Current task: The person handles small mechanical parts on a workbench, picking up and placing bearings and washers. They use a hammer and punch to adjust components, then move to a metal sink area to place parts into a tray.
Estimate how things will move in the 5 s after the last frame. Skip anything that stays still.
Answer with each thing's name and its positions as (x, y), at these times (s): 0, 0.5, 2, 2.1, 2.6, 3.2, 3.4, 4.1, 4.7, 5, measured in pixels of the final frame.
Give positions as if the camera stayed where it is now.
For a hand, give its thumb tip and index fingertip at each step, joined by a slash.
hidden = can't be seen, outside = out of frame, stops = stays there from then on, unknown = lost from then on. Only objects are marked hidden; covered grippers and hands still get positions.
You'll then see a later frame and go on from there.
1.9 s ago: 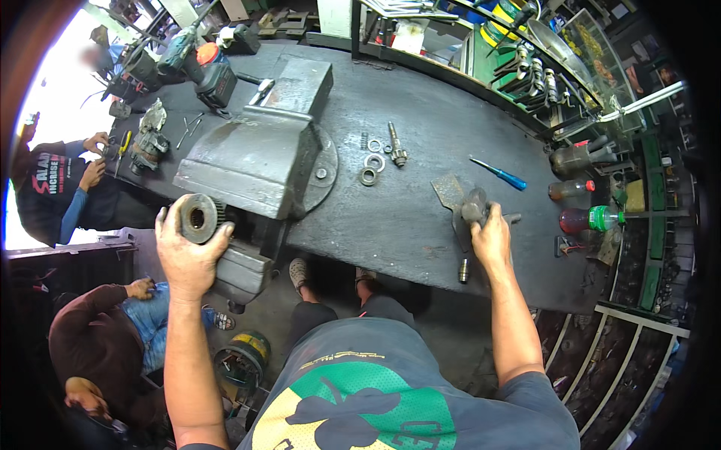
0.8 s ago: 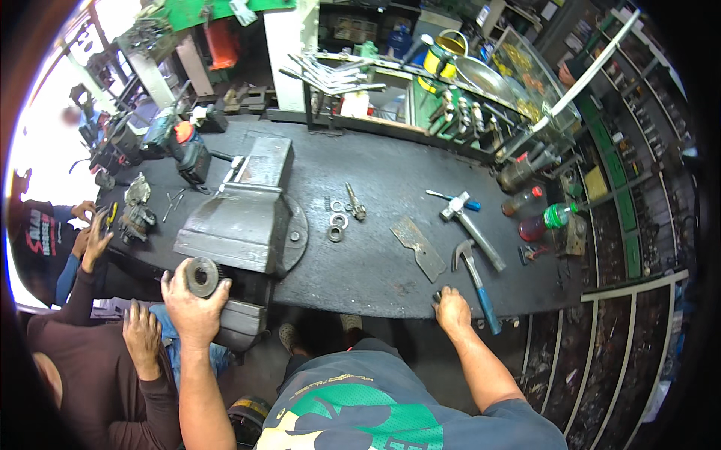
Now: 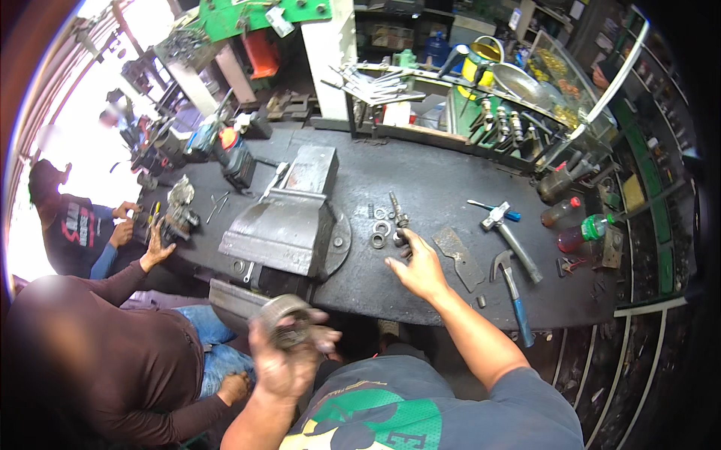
round toothed gear housing: (287, 322) (394, 305) (411, 254) stops
left hand: (241, 319)/(309, 308) (377, 288)/(405, 299) (348, 339)/(344, 333) (345, 341)/(340, 336) (306, 410)/(308, 409) (329, 441)/(324, 438) (306, 428)/(302, 425) (328, 402)/(322, 397) (369, 431)/(368, 422) (367, 417)/(353, 408)
right hand: (386, 264)/(402, 230) (387, 322)/(395, 282) (463, 311)/(463, 308) (464, 311)/(463, 308) (403, 346)/(402, 350) (394, 357)/(395, 346) (394, 353)/(391, 342) (402, 340)/(398, 330) (390, 353)/(384, 344) (400, 359)/(396, 350)

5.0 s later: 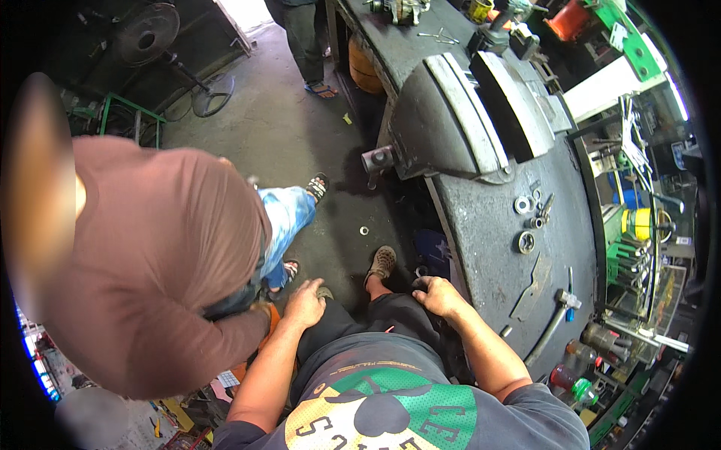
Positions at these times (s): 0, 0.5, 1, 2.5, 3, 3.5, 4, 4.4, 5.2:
flat shiny washer: (364, 231) (364, 231) (364, 231) (363, 246) (340, 333) (398, 283) (433, 249) (465, 230) (521, 182)
left hand: (322, 303)/(320, 283) (317, 336)/(316, 321) (344, 316)/(344, 307) (342, 286)/(337, 273) (338, 328)/(337, 320) (380, 274)/(379, 264) (413, 245)/(414, 237) (451, 231)/(452, 224) (513, 182)/(513, 167)
right hand: (415, 294)/(416, 285) (381, 320)/(387, 313) (358, 286)/(358, 283) (362, 245)/(368, 247) (339, 324)/(345, 322) (465, 304)/(461, 302) (547, 224)/(544, 215) (537, 208)/(534, 200) (503, 328)/(512, 320)

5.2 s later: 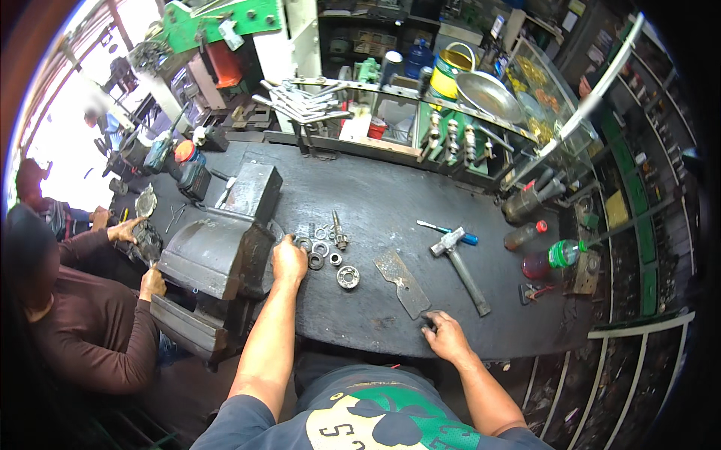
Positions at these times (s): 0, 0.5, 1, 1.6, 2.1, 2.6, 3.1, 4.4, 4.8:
round toothed gear housing: (348, 277) (349, 277) (342, 310) (351, 313) (343, 316) (346, 319) (348, 315) (344, 323) (332, 311)
left hand: (303, 247)/(293, 236) (336, 340)/(331, 322) (313, 298)/(342, 294) (335, 306)/(347, 295) (325, 307)/(344, 303) (332, 309)/(351, 307) (329, 303)/(352, 302) (341, 309)/(358, 315) (326, 300)/(345, 304)
right hand: (423, 330)/(426, 315) (350, 295)/(360, 264) (342, 324)/(349, 291) (346, 325)/(346, 318) (378, 307)/(374, 298) (349, 315)/(354, 303) (381, 290)/(372, 291) (363, 329)/(352, 325) (364, 282)/(363, 283)

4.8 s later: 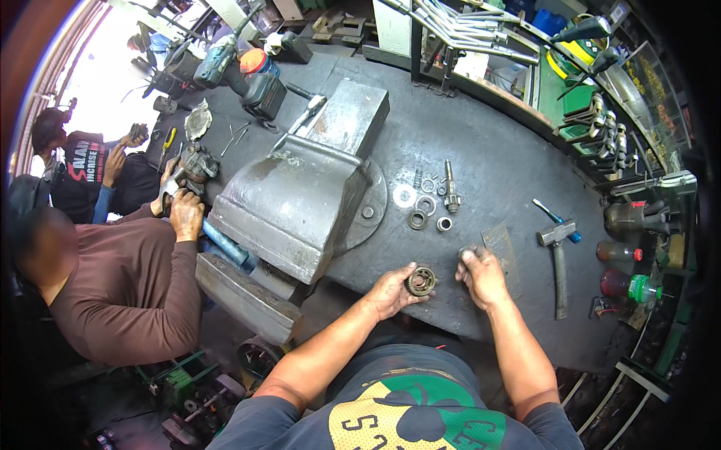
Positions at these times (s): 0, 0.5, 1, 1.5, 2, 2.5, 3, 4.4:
round toothed gear housing: (421, 281) (414, 285) (421, 288) (411, 288) (394, 298) (397, 291) (411, 284) (393, 295)
splined steel shaft: (451, 188) (451, 188) (451, 188) (451, 188) (482, 160) (481, 171) stops
left hand: (412, 262)/(431, 270) (403, 268)/(421, 272) (410, 269)/(429, 273) (398, 271)/(419, 273) (379, 282)/(400, 282) (383, 275)/(405, 276) (394, 269)/(416, 268) (376, 281)/(396, 281)
right hand: (462, 252)/(459, 253) (470, 203)/(470, 197) (493, 210)/(492, 201) (459, 193)/(467, 186) (478, 178)/(489, 175) (454, 178)/(451, 168) (448, 261)/(444, 245) (473, 181)/(477, 173)

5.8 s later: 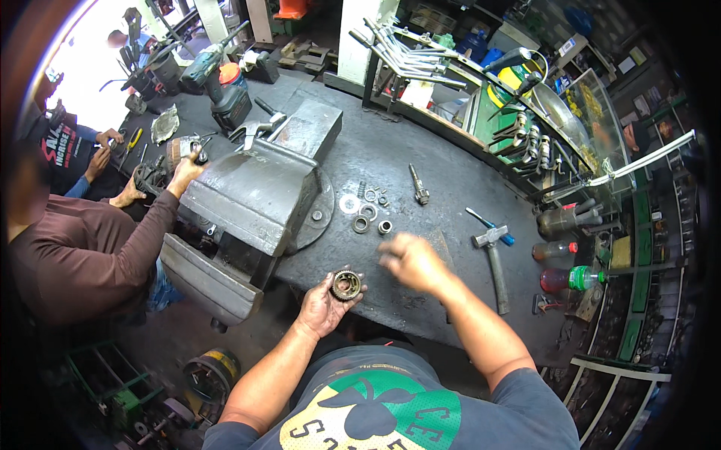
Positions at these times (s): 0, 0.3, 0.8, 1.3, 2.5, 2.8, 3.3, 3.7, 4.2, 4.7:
round toothed gear housing: (346, 285) (360, 284) (392, 273) (340, 278) (365, 300) (374, 299) (358, 296) (346, 289) (336, 302) (357, 301)
left hand: (328, 272)/(350, 270) (344, 267)/(365, 271) (394, 285)/(398, 252) (316, 265)/(340, 261) (347, 281)/(361, 279) (357, 283)/(368, 275) (341, 280)/(359, 281) (325, 276)/(350, 277) (317, 287)/(338, 289) (338, 284)/(359, 283)
right hand: (385, 261)/(382, 248) (370, 297)/(359, 284) (396, 250)/(380, 251) (401, 234)/(397, 228) (370, 310)/(362, 300) (385, 311)/(377, 301) (376, 303)/(369, 294) (394, 230)/(394, 219) (399, 203)/(401, 197) (381, 288)/(388, 255)

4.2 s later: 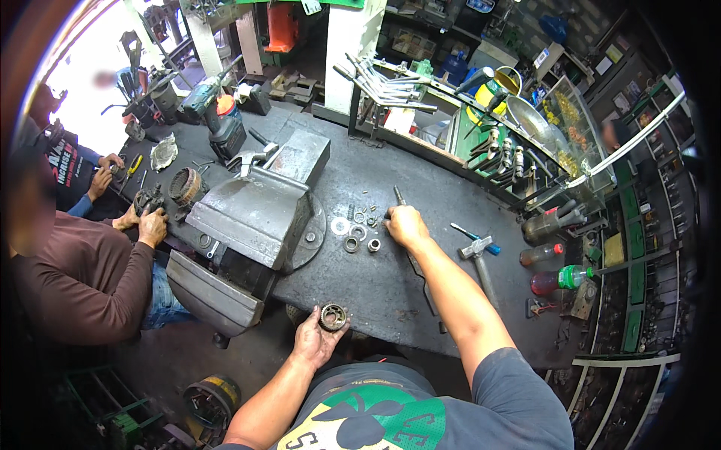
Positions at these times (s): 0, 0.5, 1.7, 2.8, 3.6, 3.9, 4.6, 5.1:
round toothed gear housing: (332, 317) (352, 315) (411, 279) (390, 247) stops
splined steel shaft: (399, 197) (399, 197) (399, 197) (416, 219) (418, 228) stops
left hand: (313, 305)/(333, 306) (334, 301)/(353, 299) (345, 309)/(344, 301) (323, 308)/(324, 298) (318, 333)/(314, 310) (277, 391)/(275, 379) (310, 333)/(305, 315) (360, 307)/(358, 282)
right hand: (387, 223)/(389, 218) (374, 301)/(378, 270) (405, 293)/(417, 263) (411, 232)/(425, 234) (417, 312)/(429, 290) (414, 310)/(420, 291) (335, 268)/(339, 270) (370, 304)/(364, 294)

